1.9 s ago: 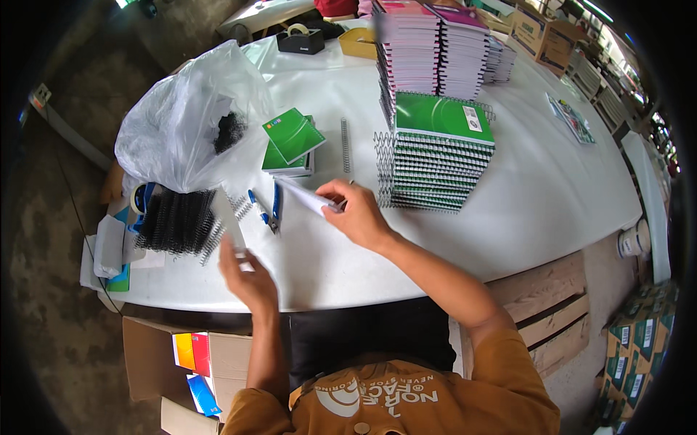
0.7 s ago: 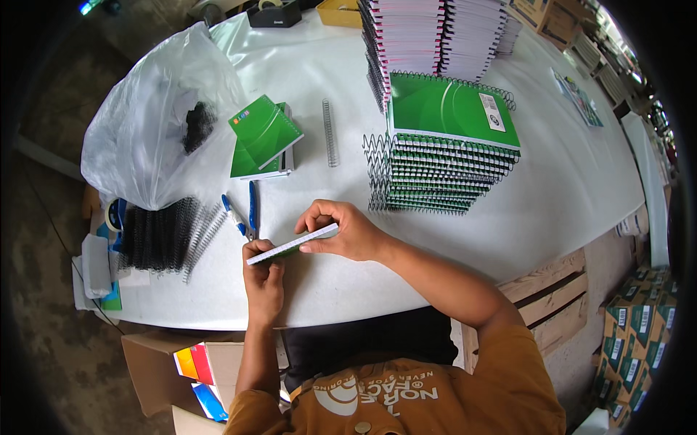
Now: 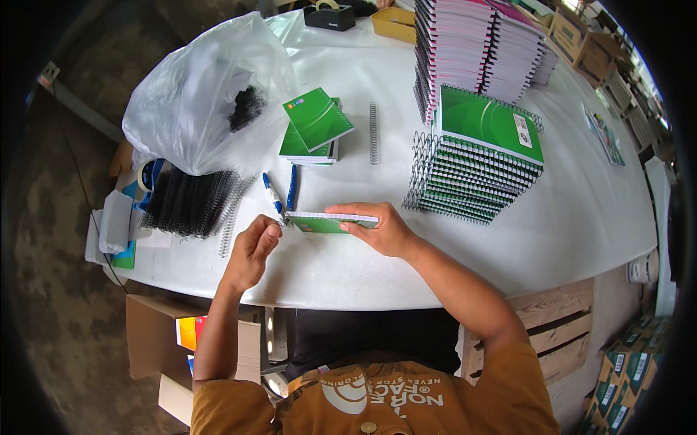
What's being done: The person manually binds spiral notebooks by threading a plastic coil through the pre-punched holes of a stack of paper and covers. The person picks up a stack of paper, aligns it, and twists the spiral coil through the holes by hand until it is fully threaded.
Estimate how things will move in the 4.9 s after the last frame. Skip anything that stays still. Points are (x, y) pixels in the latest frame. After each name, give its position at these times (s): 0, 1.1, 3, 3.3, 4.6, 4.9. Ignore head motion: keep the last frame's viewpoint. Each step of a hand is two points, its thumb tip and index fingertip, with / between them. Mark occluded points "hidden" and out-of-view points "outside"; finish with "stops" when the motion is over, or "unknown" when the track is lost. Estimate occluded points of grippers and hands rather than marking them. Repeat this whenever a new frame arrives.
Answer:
green notebook: (330, 222) (330, 220) (297, 298) (314, 294) (407, 234) (498, 119)
black spiral coil: (267, 228) (257, 249) (259, 286) (260, 282) (398, 210) (502, 101)
left hand: (271, 225)/(275, 236) (267, 212)/(253, 238) (310, 307)/(244, 268) (333, 308)/(267, 240) (392, 218)/(387, 185) (457, 139)/(456, 117)
right hand: (342, 227)/(329, 210) (341, 224)/(329, 211) (327, 304)/(308, 286) (323, 300)/(311, 277) (426, 232)/(450, 195) (538, 165)/(536, 141)

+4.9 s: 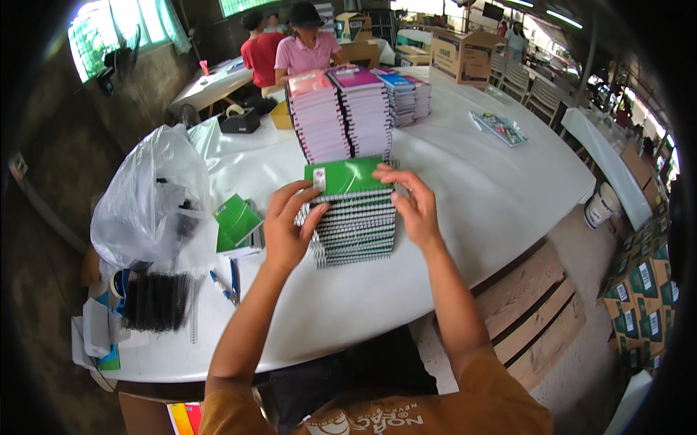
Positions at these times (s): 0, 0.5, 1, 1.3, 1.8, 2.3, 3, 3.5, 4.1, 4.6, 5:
green notebook: (237, 219) (237, 219) (254, 247) (264, 306) (264, 298) (263, 300) (262, 311) (262, 310) (263, 331) (269, 332) (270, 332)
black spiral coil: (194, 318) (194, 318) (194, 318) (189, 308) (219, 313) (219, 328) (211, 326) (212, 318) (222, 336) (243, 332) (220, 329)
left hand: (322, 206)/(315, 190) (269, 212)/(259, 195) (270, 285)/(267, 270) (195, 307)/(188, 302) (221, 307)/(228, 316) (219, 303)/(226, 319) (232, 314)/(226, 305) (232, 313)/(226, 305) (257, 328)/(189, 308) (281, 335)/(212, 310) (292, 333)/(232, 300)
right hand: (392, 194)/(382, 178) (408, 206)/(425, 173) (260, 256)/(257, 248) (273, 306)/(264, 301) (276, 299)/(263, 291) (278, 303)/(264, 294) (277, 312)/(262, 304) (277, 311)/(262, 303) (281, 329)/(257, 321) (283, 333)/(258, 323) (278, 333)/(258, 315)

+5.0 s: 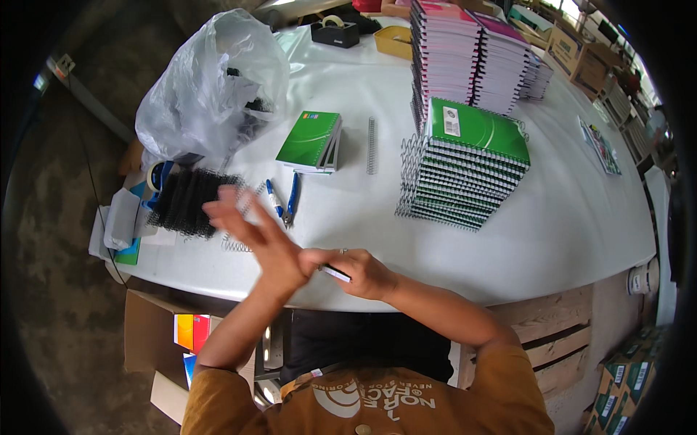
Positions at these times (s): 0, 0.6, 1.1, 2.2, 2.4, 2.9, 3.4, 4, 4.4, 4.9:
green notebook: (325, 270) (331, 253) (322, 245) (501, 130) (478, 120) (484, 132) (479, 129) (470, 128) (478, 134) (478, 134)
black spiral coil: (267, 251) (301, 252) (304, 240) (456, 121) (483, 101) (489, 110) (484, 109) (471, 105) (483, 112) (483, 112)
left hand: (348, 278)/(292, 221) (344, 259)/(349, 238) (354, 248)/(355, 234) (523, 131)/(512, 103) (432, 103)/(413, 97) (422, 109)/(415, 120) (412, 105)/(404, 122) (409, 113)/(402, 123) (312, 171)/(315, 135) (314, 177)/(313, 155)
right hand: (331, 272)/(317, 246) (337, 254)/(334, 221) (339, 251)/(332, 225) (517, 163)/(546, 154) (502, 133)/(516, 124) (504, 138)/(520, 132) (489, 143)/(515, 131) (501, 143)/(510, 136) (458, 231)/(472, 214) (337, 211)/(350, 163)

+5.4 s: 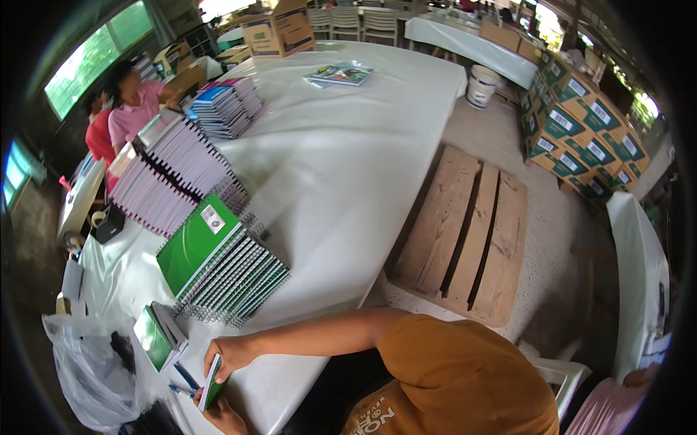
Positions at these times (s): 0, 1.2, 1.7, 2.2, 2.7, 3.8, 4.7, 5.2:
green notebook: (213, 382) (215, 372) (217, 376) (219, 391) (232, 413) (232, 411) (219, 409) (190, 242)
black spiral coil: hidden (190, 414) (187, 413) (190, 416) (203, 434) (217, 421) (210, 412) (180, 222)
left hand: (218, 394)/(203, 387) (189, 406)/(202, 409) (196, 401)/(187, 400) (210, 406)/(180, 395) (309, 421)/(259, 412) (249, 404)/(232, 392) (225, 402)/(199, 394) (186, 283)/(149, 280)
right hand: (221, 381)/(208, 378) (223, 368)/(211, 365) (225, 370)/(211, 370) (226, 385)/(211, 388) (245, 401)/(218, 412) (249, 404)/(208, 388) (228, 401)/(197, 382) (245, 210)/(229, 175)

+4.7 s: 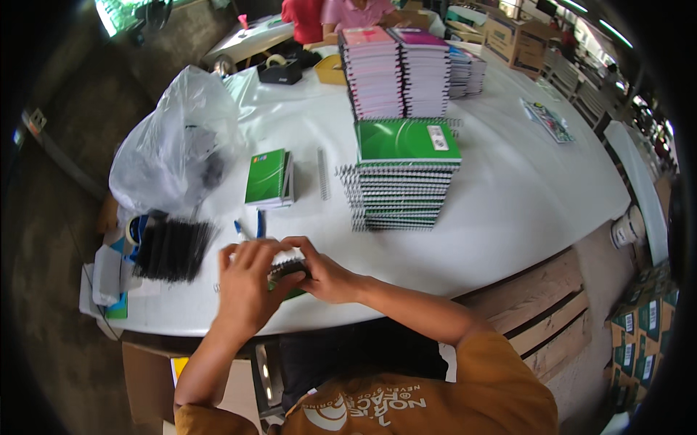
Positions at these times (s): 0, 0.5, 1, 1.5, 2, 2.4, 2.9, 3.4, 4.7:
green notebook: (281, 276) (412, 136) (404, 134) stops
green notebook: (265, 176) (265, 176) (265, 176) (263, 181) (298, 252) (297, 256) (304, 254) (303, 250) (302, 257)
black spiral coil: (272, 272) (416, 115) (409, 116) stops
black spiral coil: hidden hidden hidden hidden hidden hidden hidden (243, 261) (237, 280)
left hand: (295, 275)/(283, 249) (377, 159)/(348, 130) (347, 130)/(346, 148) (260, 213)/(261, 196) (286, 268)/(278, 246) (203, 245)/(196, 248) (194, 242)/(192, 248) (252, 253)/(253, 269) (245, 255)/(245, 262)
right hand: (289, 277)/(283, 240) (465, 153)/(469, 121) (430, 147)/(451, 130) (328, 249)/(326, 215) (304, 255)/(301, 249) (307, 258)/(295, 247) (312, 257)/(297, 246) (311, 252)/(299, 241) (311, 259)/(297, 249)

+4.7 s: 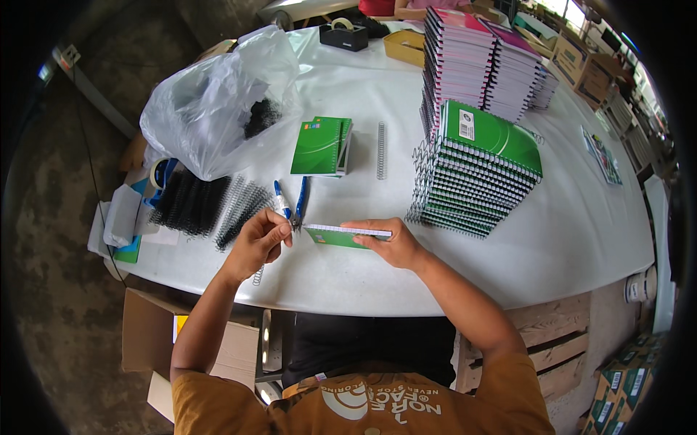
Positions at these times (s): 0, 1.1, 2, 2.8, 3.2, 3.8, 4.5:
green notebook: (345, 235) (337, 246) (327, 280) (324, 256) (328, 269) (377, 244) (497, 140)
black spiral coil: (270, 248) (282, 237) (292, 270) (318, 250) (303, 267) (348, 243) (496, 119)
left hand: (286, 222)/(284, 230) (309, 239)/(286, 203) (328, 303)/(268, 246) (369, 329)/(353, 279) (353, 276)/(359, 260) (405, 255)/(398, 240) (483, 140)/(478, 114)
right hand: (356, 241)/(344, 226) (349, 251)/(338, 236) (342, 285)/(322, 266) (340, 275)/(326, 251) (340, 273)/(335, 266) (382, 253)/(390, 223) (545, 161)/(545, 145)

